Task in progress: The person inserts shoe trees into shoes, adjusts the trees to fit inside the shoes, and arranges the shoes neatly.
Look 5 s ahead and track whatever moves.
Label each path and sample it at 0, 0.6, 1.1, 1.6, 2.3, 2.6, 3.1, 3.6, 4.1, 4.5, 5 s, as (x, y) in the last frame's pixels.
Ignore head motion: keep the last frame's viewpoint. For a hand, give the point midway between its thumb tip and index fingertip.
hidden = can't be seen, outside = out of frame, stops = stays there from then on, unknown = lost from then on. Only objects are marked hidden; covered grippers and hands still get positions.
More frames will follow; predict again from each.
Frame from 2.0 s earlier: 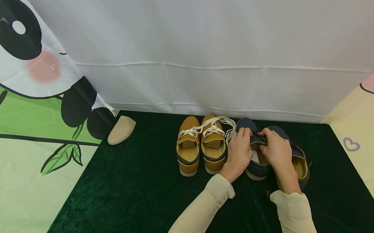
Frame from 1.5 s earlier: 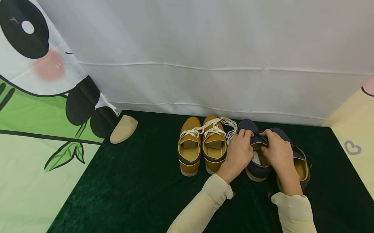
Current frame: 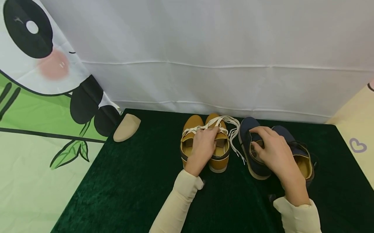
left hand: (211, 135) (210, 136) (190, 134) (188, 135) (191, 134) (179, 129) (132, 127) (118, 133) (116, 136) (114, 136) (111, 139)
right hand: (245, 137) (248, 137) (263, 140) (279, 143) (279, 146) stops

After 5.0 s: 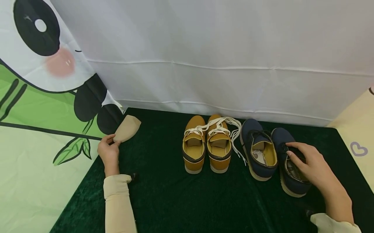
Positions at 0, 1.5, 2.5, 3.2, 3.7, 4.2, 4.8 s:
beige shoe tree insert: (127, 129) (137, 145) (144, 159) (145, 158) (148, 158) (144, 155) (144, 155)
left hand: (113, 137) (120, 137) (139, 141) (140, 139) (139, 147) (149, 157) (147, 158)
right hand: (281, 148) (280, 148) (280, 148) (280, 148) (280, 150) (283, 156) (292, 156)

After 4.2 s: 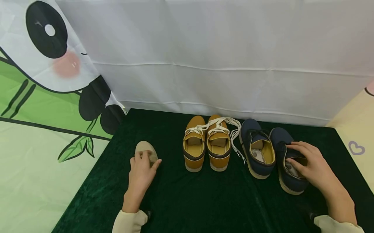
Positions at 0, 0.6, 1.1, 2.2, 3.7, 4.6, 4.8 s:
beige shoe tree insert: (146, 153) (146, 152) (146, 155) (158, 151) (227, 150) (253, 157) (264, 159)
left hand: (151, 155) (148, 156) (143, 158) (151, 155) (225, 158) (256, 168) (266, 171)
right hand: (281, 154) (290, 154) (291, 153) (292, 152) stops

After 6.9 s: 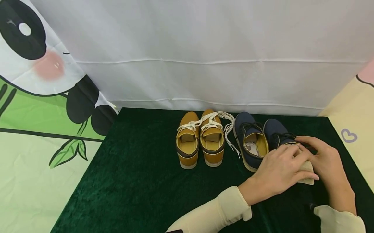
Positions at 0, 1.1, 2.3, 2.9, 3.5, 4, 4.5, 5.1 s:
beige shoe tree insert: (303, 166) (304, 165) (296, 156) (293, 155) (292, 154) (292, 153) stops
left hand: (305, 166) (299, 162) (293, 156) (285, 150) (282, 150) (280, 149) stops
right hand: (291, 142) (292, 141) (294, 141) (296, 148) (291, 150) (289, 149) (287, 147) (284, 144)

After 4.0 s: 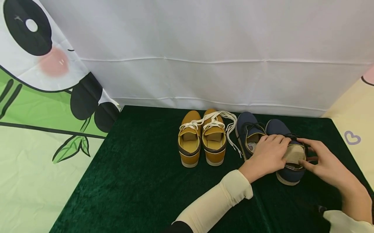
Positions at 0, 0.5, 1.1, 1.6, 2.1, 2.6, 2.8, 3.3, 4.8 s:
right hand: (291, 150) (289, 147) (287, 145) (284, 141) (282, 141) (287, 142) stops

